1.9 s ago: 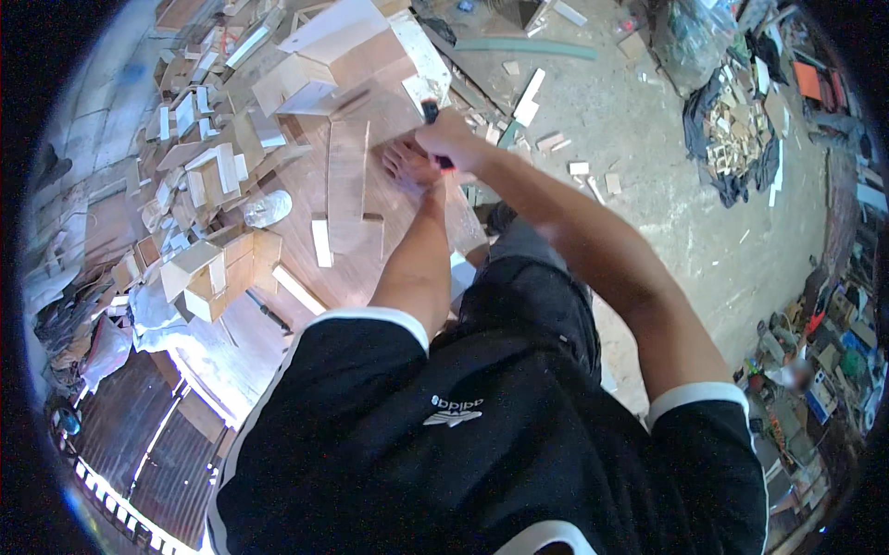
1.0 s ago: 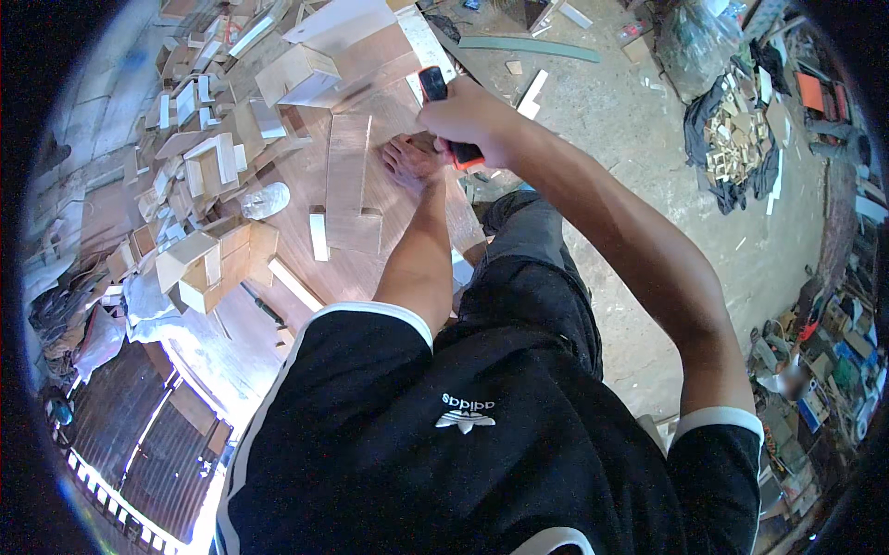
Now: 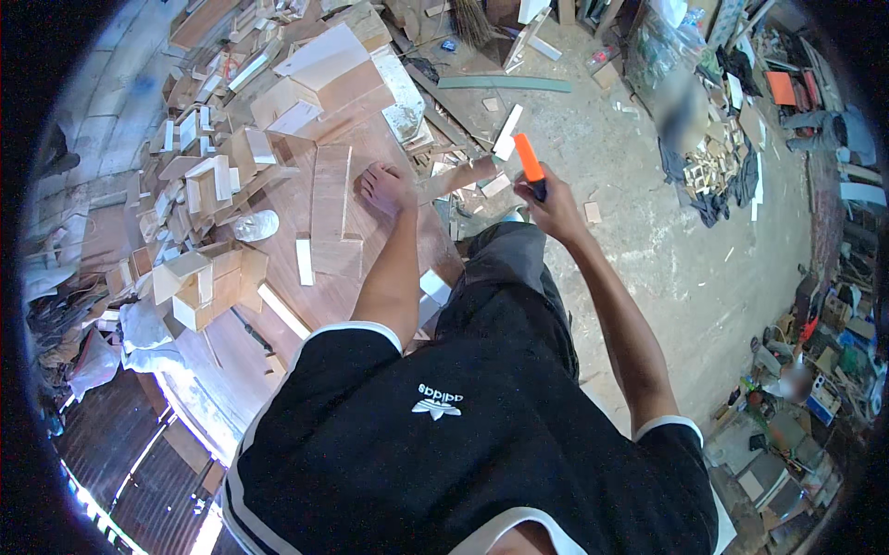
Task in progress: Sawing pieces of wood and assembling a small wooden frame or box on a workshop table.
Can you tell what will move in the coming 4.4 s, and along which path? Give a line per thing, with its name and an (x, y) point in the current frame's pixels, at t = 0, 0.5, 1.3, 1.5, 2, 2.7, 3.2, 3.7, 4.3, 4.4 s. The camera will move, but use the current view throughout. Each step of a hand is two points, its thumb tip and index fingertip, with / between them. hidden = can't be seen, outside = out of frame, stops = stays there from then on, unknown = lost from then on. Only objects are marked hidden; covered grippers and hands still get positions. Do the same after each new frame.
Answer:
hand saw with orange and black handle: (526, 160) (485, 153) (501, 162) (496, 163) (496, 164) (494, 164) (494, 164) (495, 166) (529, 162) (528, 160)
thin wood strip with one white face: (444, 182) (433, 189) (433, 200) (430, 196) (433, 195) (434, 195) (433, 194) (434, 194) (441, 194) (442, 194)
left hand: (385, 170)/(379, 167) (387, 173)/(382, 170) (406, 203)/(404, 193) (389, 184)/(384, 174) (390, 164)/(380, 151) (391, 166)/(382, 154) (389, 167)/(379, 155) (392, 168)/(380, 156) (396, 175)/(387, 161) (396, 174)/(389, 165)
right hand: (514, 187)/(522, 176) (478, 170)/(485, 162) (486, 169)/(494, 163) (479, 168)/(488, 164) (478, 171)/(488, 168) (477, 169)/(486, 166) (476, 169)/(483, 162) (478, 170)/(485, 167) (527, 185)/(534, 181) (531, 192)/(539, 176)

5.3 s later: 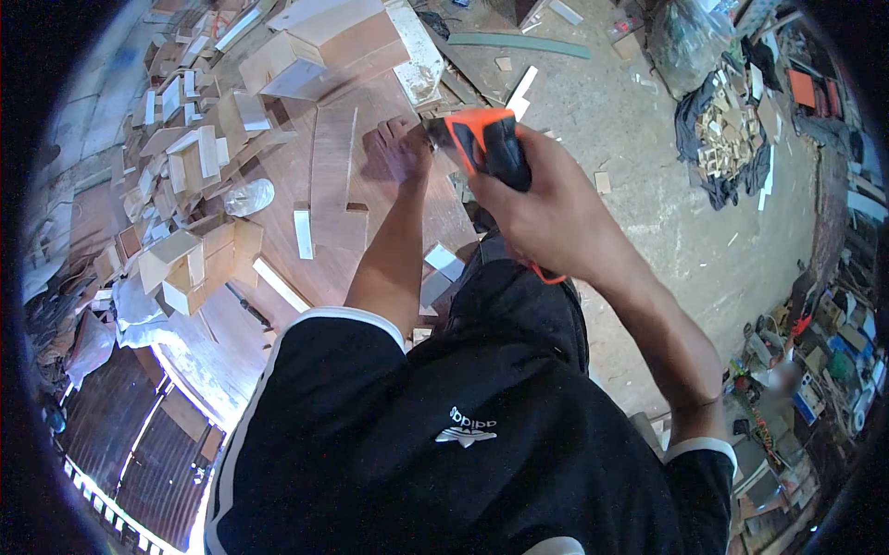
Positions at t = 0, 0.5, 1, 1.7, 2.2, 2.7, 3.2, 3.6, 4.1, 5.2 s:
hand saw with orange and black handle: (475, 143) (416, 112) (432, 95) (422, 107) (434, 110) (416, 106) (423, 109) (434, 106) (422, 101) (427, 111)
right hand: (479, 177)/(486, 165) (392, 140)/(402, 141) (412, 103)/(419, 106) (397, 116)/(405, 126) (418, 118)/(422, 124) (399, 114)/(403, 124) (403, 112)/(408, 120) (413, 112)/(416, 122) (403, 112)/(408, 123) (413, 118)/(416, 126)

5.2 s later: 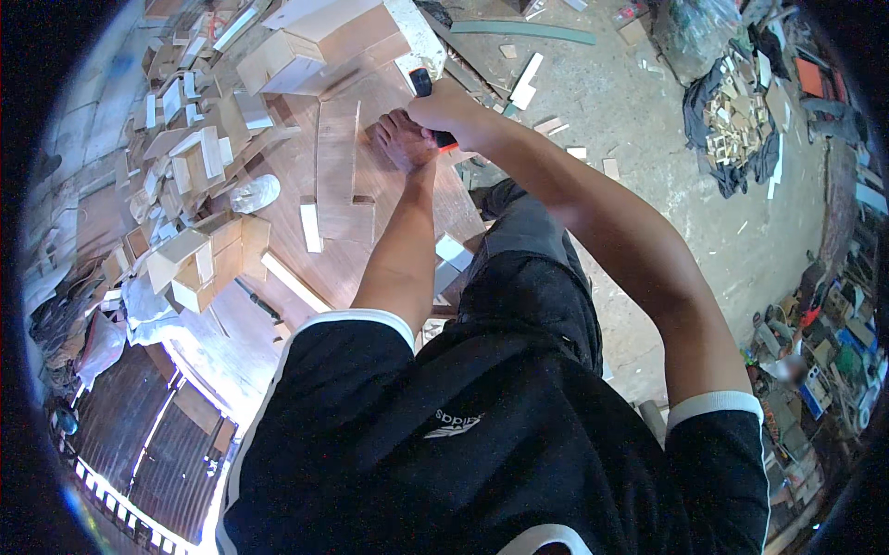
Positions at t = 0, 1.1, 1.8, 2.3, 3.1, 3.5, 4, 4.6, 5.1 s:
hand saw with orange and black handle: (428, 103) (488, 152) (509, 149) (531, 162) (522, 117) (523, 111) (548, 113) (548, 151) (499, 173)
thin wood strip with one white face: hidden (451, 163) (434, 154) (434, 146) (444, 148) (452, 145) (463, 145) stops
left hand: (429, 120)/(404, 115) (442, 164)/(442, 152) (426, 162)/(428, 145) (411, 155)/(412, 140) (418, 163)/(414, 147) (406, 123)/(393, 108) (411, 123)/(397, 105) (416, 123)/(401, 107) (430, 120)/(400, 108)
right hand: (414, 110)/(417, 118) (492, 183)/(501, 177) (511, 200)/(521, 197) (528, 214)/(536, 202) (508, 127)/(516, 118) (510, 123)/(515, 113) (533, 135)/(543, 126) (564, 238)/(569, 228) (511, 245)/(512, 226)

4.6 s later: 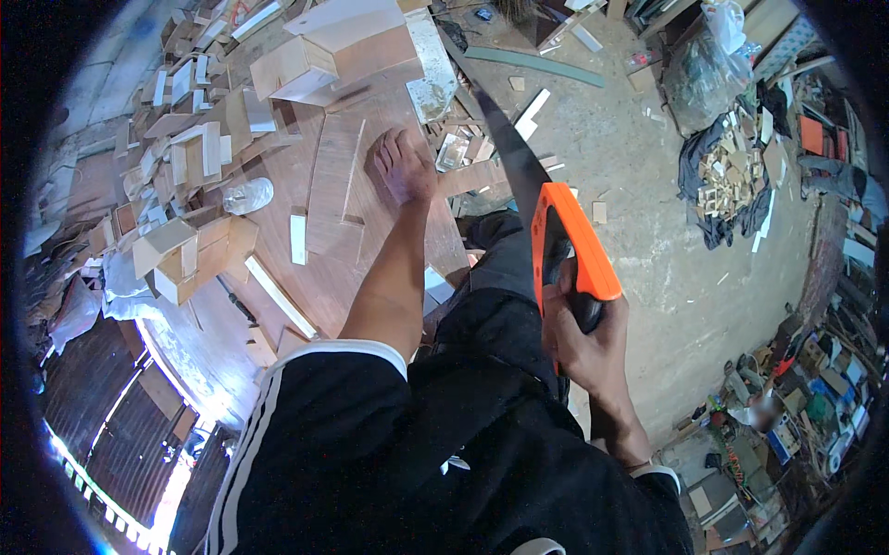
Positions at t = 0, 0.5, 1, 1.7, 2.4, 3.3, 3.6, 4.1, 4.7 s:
hand saw with orange and black handle: (545, 208) (494, 224) (478, 205) (464, 177) (468, 151) (464, 160) (473, 176) (462, 164) (466, 150)
thin wood strip with one white face: (456, 182) (457, 177) (448, 173) stops
left hand: (417, 150)/(405, 131) (431, 149)/(404, 133) (434, 146)/(404, 131) (431, 156)/(406, 135) stops
right hand: (548, 296)/(554, 286) (496, 296)/(500, 278) (470, 272)/(479, 259) (456, 208)/(466, 202) (459, 143)/(473, 140) (446, 173)/(448, 171) (463, 183)/(476, 173) (449, 170)/(458, 165) (454, 142)/(463, 138)

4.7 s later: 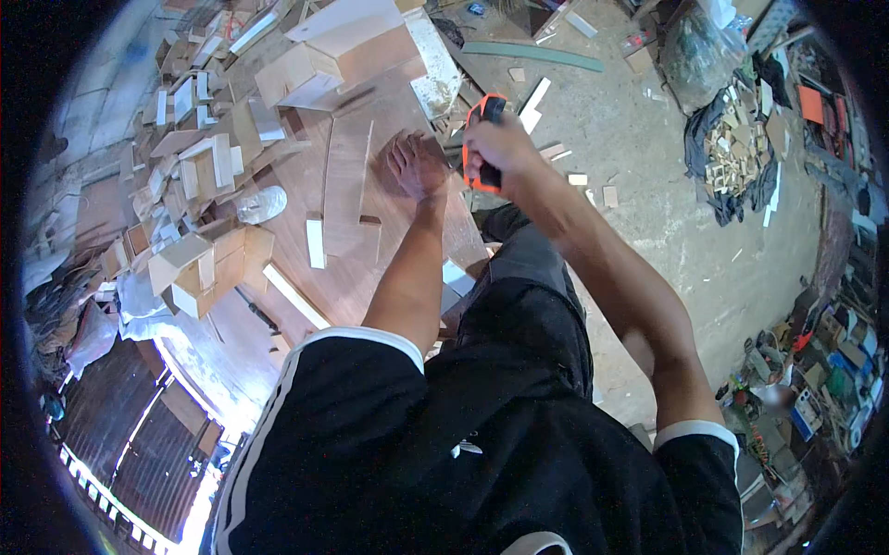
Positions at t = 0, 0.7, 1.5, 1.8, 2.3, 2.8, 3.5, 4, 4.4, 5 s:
hand saw with orange and black handle: (476, 142) (475, 138) (475, 153) (476, 152) (474, 157) (488, 164) (476, 153) (484, 154) (488, 139) (506, 176)
right hand: (463, 135)/(472, 130) (462, 141)/(470, 133) (463, 157)/(473, 147) (470, 146)/(479, 139) (465, 157)/(475, 153) (476, 160)/(489, 152) (464, 151)/(473, 147) (474, 156)/(486, 147) (478, 134)/(492, 127) (518, 201)/(530, 193)

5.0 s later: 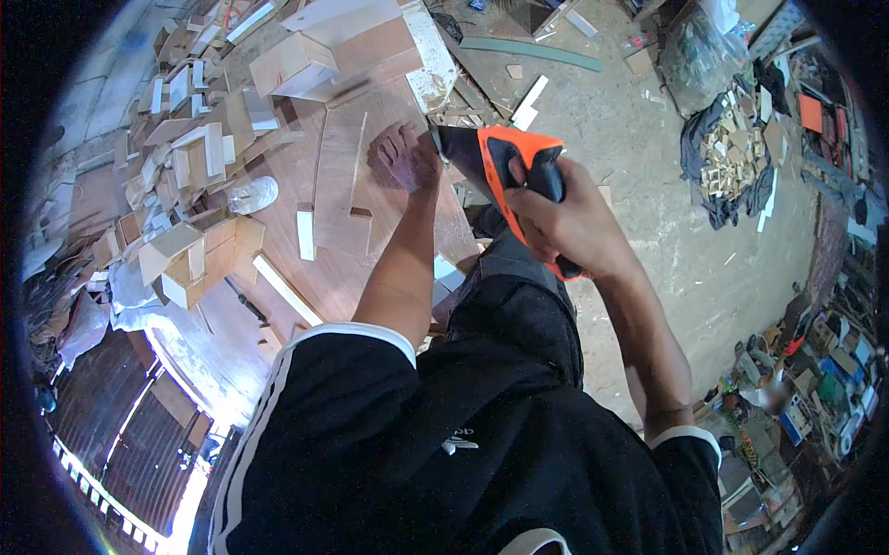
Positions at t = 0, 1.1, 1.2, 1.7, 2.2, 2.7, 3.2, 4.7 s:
hand saw with orange and black handle: (497, 169) (564, 185) (582, 161) (528, 144) (536, 146) (527, 181) (515, 192) (561, 187)
thin wood strip with one white face: (446, 164) (454, 166) (454, 166) (458, 162) (483, 171) (439, 214) (454, 225) (439, 190)
left hand: (424, 137)/(410, 125) (420, 142)/(409, 125) (412, 145)/(403, 127) (407, 143)/(402, 126) (483, 180)/(478, 148) (424, 231)/(406, 206) (435, 236)/(425, 211) (420, 162)/(400, 150)
right hand: (508, 194)/(521, 186) (568, 244)/(578, 235) (579, 218)/(590, 210) (515, 153)/(523, 144) (505, 172)/(524, 158) (517, 208)/(521, 194) (505, 209)/(511, 199) (587, 240)/(591, 230)

